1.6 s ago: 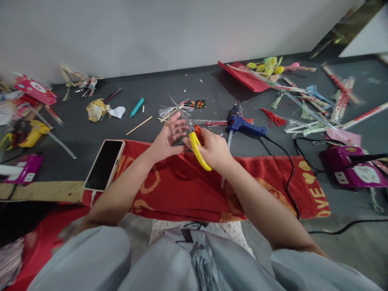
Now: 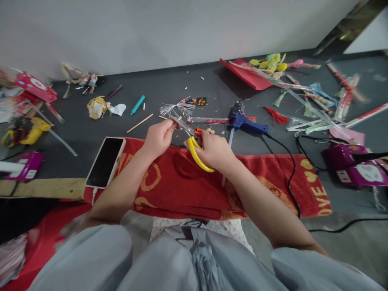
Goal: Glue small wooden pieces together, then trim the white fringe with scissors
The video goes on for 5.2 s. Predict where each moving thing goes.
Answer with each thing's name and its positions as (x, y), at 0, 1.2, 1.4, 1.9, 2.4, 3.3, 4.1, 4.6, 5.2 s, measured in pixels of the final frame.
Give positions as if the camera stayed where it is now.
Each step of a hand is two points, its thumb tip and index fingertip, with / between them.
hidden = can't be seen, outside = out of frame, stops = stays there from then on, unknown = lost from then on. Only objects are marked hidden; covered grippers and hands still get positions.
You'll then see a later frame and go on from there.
yellow-handled scissors: (193, 139) (192, 141) (193, 141) (192, 141) (193, 143) (200, 129) (196, 132) (196, 131) (193, 134)
short wooden stick: (175, 123) (174, 124) (173, 124) (173, 125) (173, 126) (181, 105) (176, 110) (176, 110) (170, 120)
left hand: (176, 124)/(174, 134) (175, 126)/(173, 136) (177, 126)/(174, 137) (180, 132)/(174, 142) (179, 129)/(173, 139) (198, 153)/(193, 124) (206, 169)/(198, 127) unknown
right hand: (185, 141)/(199, 142) (184, 144)/(197, 146) (183, 144)/(197, 143) (181, 147)/(195, 142) (182, 146)/(197, 146) (188, 129)/(194, 146) (182, 134)/(191, 148) (183, 133)/(191, 147) (187, 141)/(195, 136)

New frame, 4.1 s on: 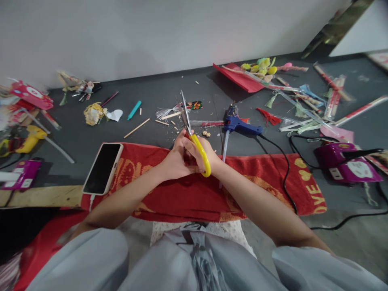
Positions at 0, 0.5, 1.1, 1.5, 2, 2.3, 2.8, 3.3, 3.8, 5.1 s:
short wooden stick: (172, 116) (171, 115) (166, 125) (168, 127) (169, 127) (170, 127) (171, 127) (171, 127) (172, 126) (173, 133)
right hand: (178, 139)/(188, 152) (179, 137)/(187, 151) (183, 145)/(192, 140) (184, 144)/(191, 136) (180, 144)/(190, 137) (179, 144)/(189, 139) (181, 145)/(192, 144) (180, 145)/(193, 146) (182, 143)/(194, 141) (183, 147)/(194, 141)

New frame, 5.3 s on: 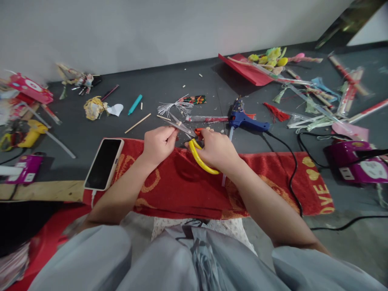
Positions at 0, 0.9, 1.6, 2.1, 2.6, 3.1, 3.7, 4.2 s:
yellow-handled scissors: (195, 138) (202, 126) (196, 132) (196, 133) (193, 134) stops
short wooden stick: (175, 129) (186, 106) (176, 116) (177, 116) (175, 116) (172, 116) (172, 117) (174, 119)
left hand: (176, 130)/(175, 140) (194, 146)/(192, 121) (207, 167)/(199, 131) (208, 166)/(200, 127) (205, 159)/(199, 135) (187, 130)/(203, 137) (199, 146)/(199, 137) (197, 149)/(194, 135)
right hand: (186, 143)/(199, 141) (190, 125)/(192, 144) (182, 137)/(191, 151) (181, 136)/(190, 150) (179, 140)/(189, 148) (176, 153)/(188, 148) (176, 153)/(186, 149) (176, 145)/(185, 147)

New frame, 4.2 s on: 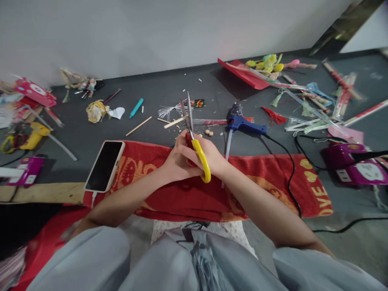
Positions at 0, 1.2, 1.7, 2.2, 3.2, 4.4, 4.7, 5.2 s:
short wooden stick: (175, 122) (174, 123) (174, 124) (173, 124) (173, 130) stops
right hand: (176, 147)/(185, 149) (178, 150)/(186, 149) (177, 149)/(186, 149) (183, 145)/(193, 143) (193, 141)/(200, 132) (194, 141)/(200, 141) (192, 142)/(198, 135) (190, 142)/(198, 133)

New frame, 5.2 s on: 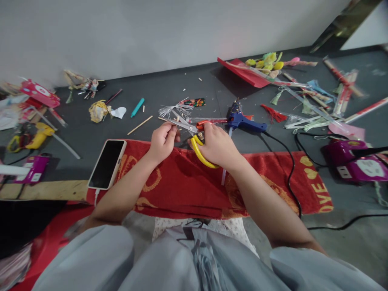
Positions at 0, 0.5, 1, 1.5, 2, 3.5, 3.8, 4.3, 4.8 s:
short wooden stick: (174, 125) (174, 126) (175, 123) (173, 121) (172, 120) hidden (178, 108) (174, 112) (171, 114)
left hand: (177, 126)/(177, 137) (177, 128)/(175, 139) (177, 122)/(180, 130) (174, 119)/(176, 128) (171, 121)/(173, 131) (189, 135)/(185, 123) (198, 161)/(195, 128) (203, 168)/(202, 134) (205, 170)/(196, 137)
right hand: (190, 140)/(198, 131) (189, 139)/(198, 132) (186, 139)/(199, 143) (187, 133)/(195, 150) (180, 143)/(200, 151) unknown

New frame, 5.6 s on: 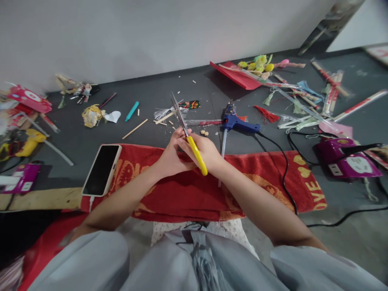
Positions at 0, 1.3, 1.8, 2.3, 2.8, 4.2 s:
yellow-handled scissors: (189, 137) hidden (214, 113) (210, 115) (205, 120) (194, 137)
short wooden stick: (166, 117) (192, 145) (193, 146) (191, 147) (191, 145) (173, 124)
left hand: (199, 167)/(188, 131) (181, 139)/(183, 138) (186, 147)/(191, 144) (187, 148)/(189, 146) (185, 145)/(187, 145) (171, 128)/(173, 127)

